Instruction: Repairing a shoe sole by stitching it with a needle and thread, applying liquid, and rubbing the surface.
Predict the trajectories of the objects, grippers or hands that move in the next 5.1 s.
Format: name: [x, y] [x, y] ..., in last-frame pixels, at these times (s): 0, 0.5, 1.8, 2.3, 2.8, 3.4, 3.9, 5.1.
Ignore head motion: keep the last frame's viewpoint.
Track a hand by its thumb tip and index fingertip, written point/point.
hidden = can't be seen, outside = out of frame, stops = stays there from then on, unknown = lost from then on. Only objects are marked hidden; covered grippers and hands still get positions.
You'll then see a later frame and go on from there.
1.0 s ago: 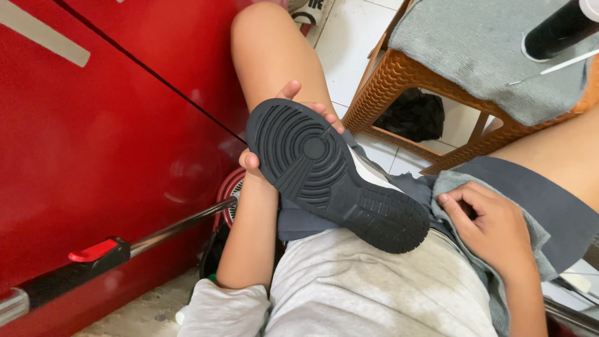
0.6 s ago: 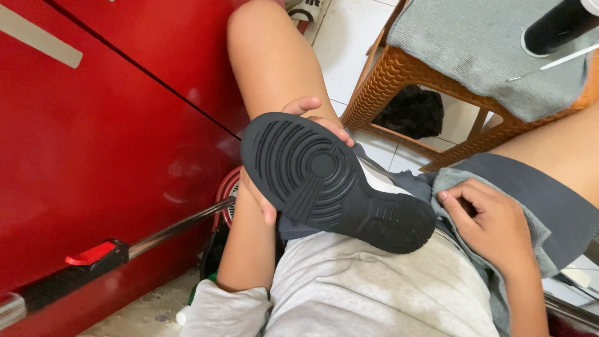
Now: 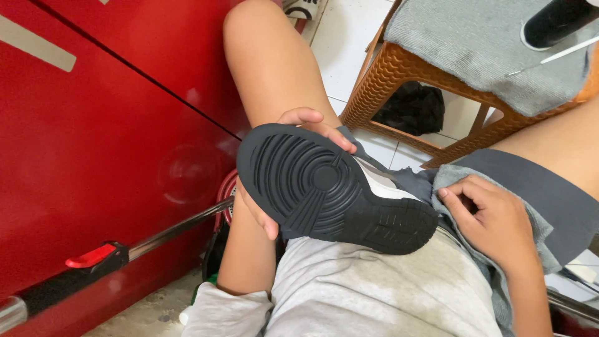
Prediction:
black-soled white sneaker: [335, 190] [337, 172] [327, 173] [326, 174] [328, 175] [353, 181] [352, 184] [357, 186]
left hand: [270, 185]/[304, 123] [263, 190]/[293, 134] [258, 191]/[297, 111] [258, 193]/[294, 113] [263, 192]/[296, 114] [295, 230]/[327, 141] [296, 243]/[325, 153] [328, 235]/[356, 142]

